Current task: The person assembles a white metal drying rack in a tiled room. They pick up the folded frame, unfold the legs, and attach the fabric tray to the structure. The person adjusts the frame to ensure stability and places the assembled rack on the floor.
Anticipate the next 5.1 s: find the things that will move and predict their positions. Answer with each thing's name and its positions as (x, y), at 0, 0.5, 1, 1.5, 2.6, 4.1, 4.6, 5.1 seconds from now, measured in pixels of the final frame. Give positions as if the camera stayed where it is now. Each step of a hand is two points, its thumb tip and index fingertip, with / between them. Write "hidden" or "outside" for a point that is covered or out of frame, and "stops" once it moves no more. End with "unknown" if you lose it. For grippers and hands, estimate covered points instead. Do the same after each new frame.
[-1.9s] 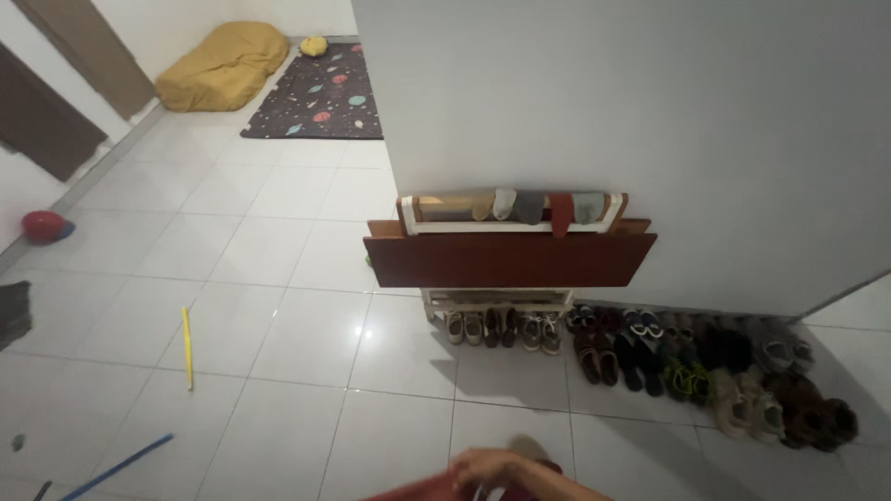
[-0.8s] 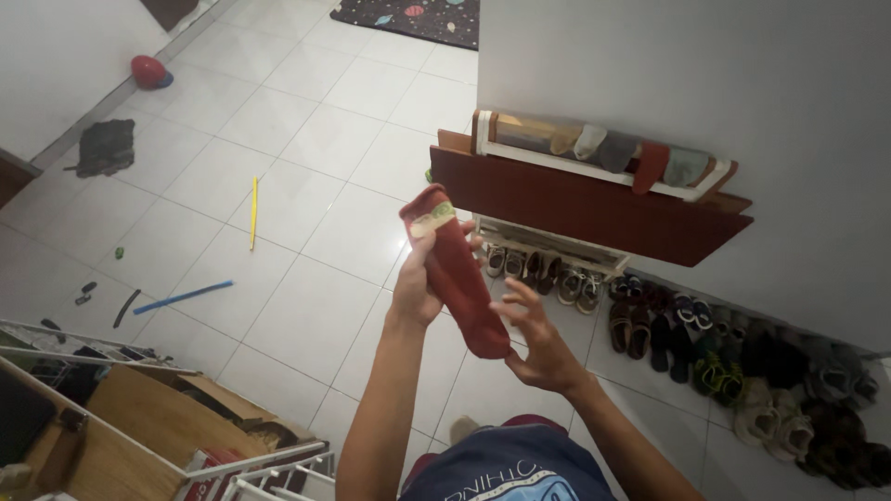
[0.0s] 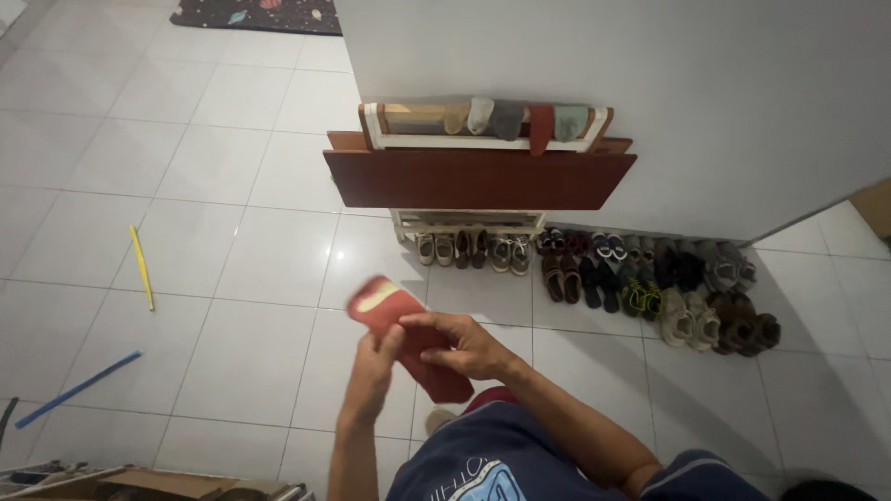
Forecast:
red sock with cream stripe: (414, 341) (394, 296) (405, 227) (421, 149) (457, 144) hidden hidden hidden
left hand: (394, 325)/(408, 318) (401, 327)/(409, 313) (407, 296)/(408, 281) (407, 229)/(409, 224) (408, 251)/(411, 252) outside outside outside
right hand: (424, 358)/(402, 323) (405, 312)/(392, 268) (410, 234)/(400, 198) (428, 158)/(421, 121) (454, 133)/(456, 134) (361, 456)/(340, 455) (352, 405)/(334, 403) (370, 378)/(356, 374)

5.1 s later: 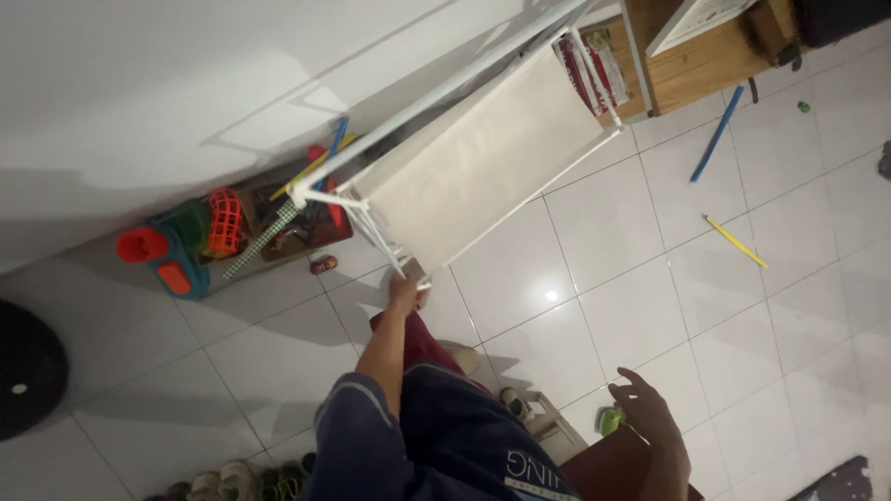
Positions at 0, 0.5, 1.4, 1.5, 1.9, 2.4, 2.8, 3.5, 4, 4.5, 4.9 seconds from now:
white rack with fabric shelves: (473, 164) (492, 182) (516, 227) (523, 237) (555, 267) (638, 297) (657, 306) (641, 290) stops
left hand: (417, 265)/(419, 270) (453, 306)/(453, 308) (437, 339)/(433, 324) (436, 343)/(432, 325) (449, 332)/(443, 321) (494, 283)/(493, 255) (355, 337)/(358, 328) (332, 305)/(346, 303) (227, 308)/(239, 288) (150, 271)/(169, 258) (179, 271)/(197, 262)
right hand: (612, 386)/(620, 371) (577, 346)/(579, 329) (517, 285)/(526, 272) (522, 293)/(532, 280) (531, 313)/(534, 309) (605, 311)/(604, 305) (618, 313)/(609, 305) (475, 403)/(476, 391) (443, 393)/(445, 383) (395, 336)/(407, 316) (384, 322)/(391, 303)

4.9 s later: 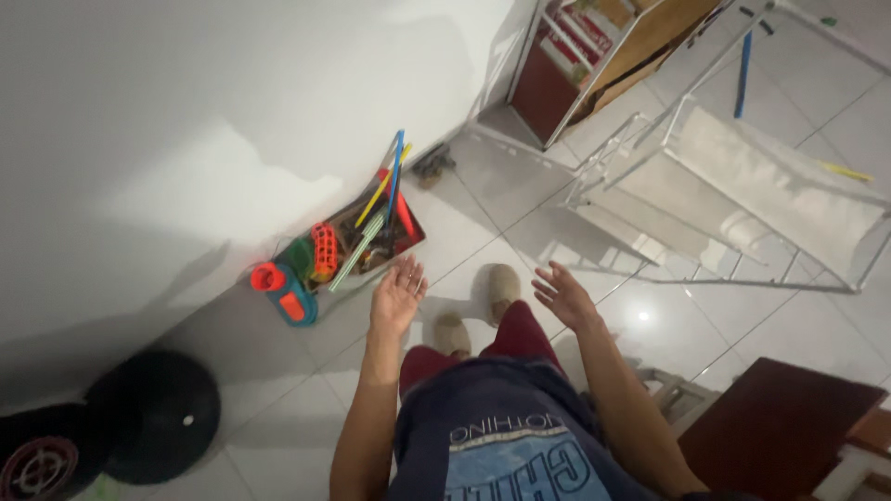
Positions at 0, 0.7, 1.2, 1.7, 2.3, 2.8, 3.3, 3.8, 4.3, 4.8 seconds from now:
gray ankle sock: (434, 163) (434, 163) (434, 163) (434, 163) (434, 163) (468, 194) (520, 238) (580, 246) (580, 239) (766, 389)
left hand: (391, 270)/(402, 260) (443, 297)/(441, 297) (450, 201)/(452, 205) (464, 184)/(455, 190) (465, 179)/(455, 165) (483, 183)/(481, 182) (520, 225)/(520, 216) (541, 224)/(541, 226) (611, 229)/(598, 263) (837, 399)/(832, 433)
right hand: (556, 270)/(548, 263) (587, 221)/(576, 221) (562, 154)/(549, 159) (535, 165)/(521, 165) (543, 219)/(530, 216) (523, 234)/(510, 235) (563, 202)/(554, 197) (655, 243)/(670, 240) (600, 253)/(608, 253) (673, 421)/(713, 437)

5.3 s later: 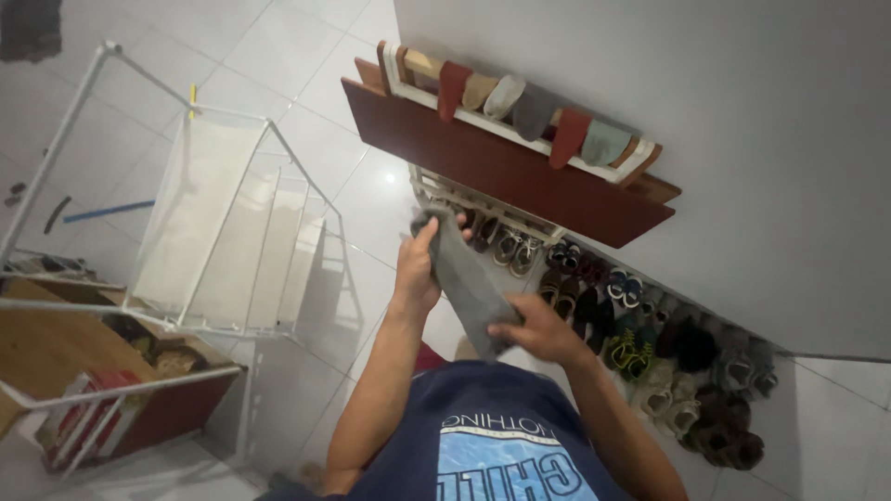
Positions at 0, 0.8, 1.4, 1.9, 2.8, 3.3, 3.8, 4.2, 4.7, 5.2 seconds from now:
gray ankle sock: (468, 285) (462, 205) (444, 126) (458, 111) (432, 113) (432, 113) (432, 113) hidden hidden hidden
left hand: (434, 219)/(452, 215) (400, 145)/(408, 145) (297, 157)/(312, 157) (328, 184)/(342, 183) (372, 217)/(383, 214) (349, 290)/(360, 288) outside outside outside outside
right hand: (489, 330)/(483, 314) (465, 194)/(473, 158) (443, 126)/(449, 99) (455, 117)/(466, 90) (436, 174)/(441, 150) (369, 257)/(351, 246) (355, 427)/(338, 426) (336, 472)/(317, 469) (273, 434)/(261, 432) outside

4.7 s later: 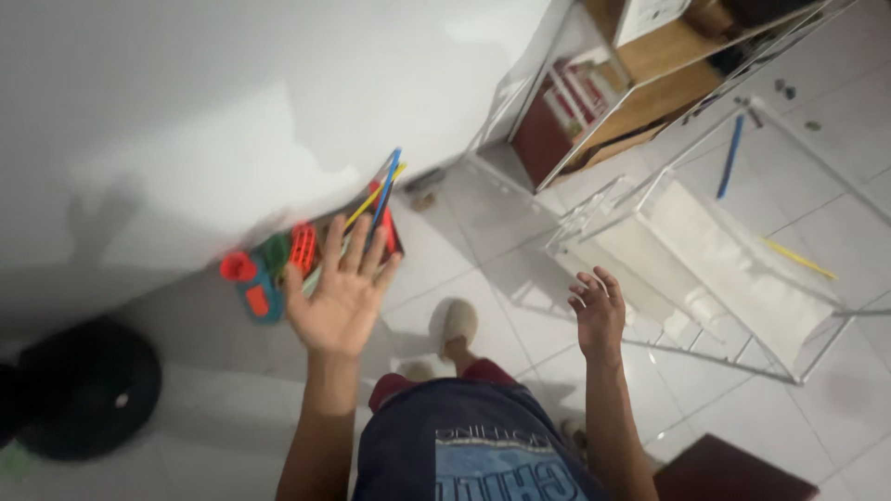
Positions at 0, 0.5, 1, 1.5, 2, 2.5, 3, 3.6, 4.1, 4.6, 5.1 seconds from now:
gray ankle sock: (423, 181) (423, 181) (423, 181) (423, 181) (423, 181) (401, 166) (383, 180) (374, 259) (372, 250) (414, 233) (491, 212)
blue plastic stick: (387, 188) (387, 188) (387, 188) (387, 188) (387, 188) (387, 188) (452, 211) (442, 228) (435, 211) stops
left hand: (283, 262)/(340, 216) (347, 107)/(403, 83) (381, 85)/(408, 84) (445, 179)/(446, 189) (429, 158)/(430, 158) (413, 170)/(415, 170) (394, 168)/(394, 174) (376, 235)/(379, 238) (382, 239)/(383, 242) (412, 230)/(411, 237) (496, 215)/(497, 212)
right hand: (592, 286)/(595, 271) (555, 188)/(553, 167) (501, 129)/(497, 122) (473, 199)/(470, 194) (501, 216)/(499, 215) (458, 228)/(458, 225) (439, 211)/(437, 215) (428, 212)/(425, 217) (436, 198)/(442, 196) (464, 226)/(462, 223) (516, 294)/(519, 290)

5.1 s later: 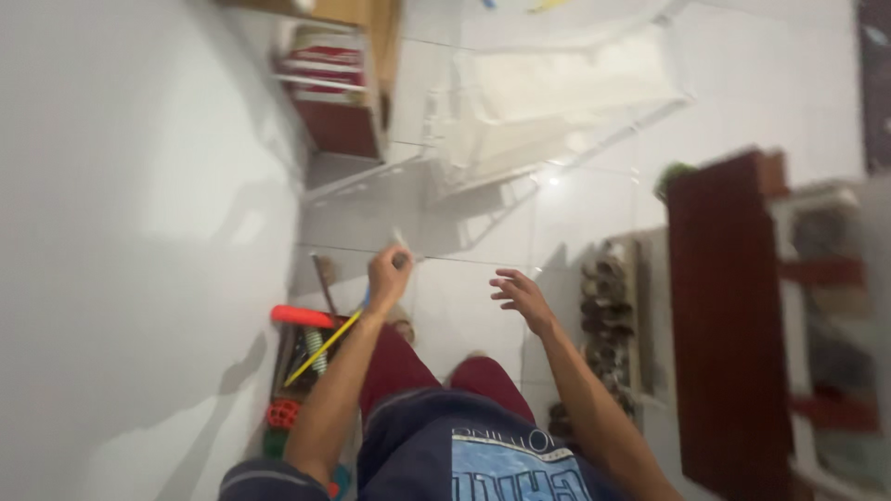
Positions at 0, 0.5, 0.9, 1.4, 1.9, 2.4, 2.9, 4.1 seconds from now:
gray ankle sock: (400, 250) (635, 259) (706, 331) (727, 241) (679, 279) (704, 239) (877, 194) (884, 172)
left hand: (410, 260)/(408, 257) (600, 273)/(620, 229) (655, 320)/(672, 320) (698, 248)/(715, 260) (660, 238)/(683, 292) (665, 243)/(656, 273) (780, 199)/(770, 206) outside
right hand: (502, 285)/(498, 277) (667, 366)/(638, 343) (699, 322)/(702, 305) (657, 287)/(707, 252) (689, 290)/(717, 259) (688, 247)/(691, 260) (879, 225)/(885, 235) (874, 186)/(874, 191)

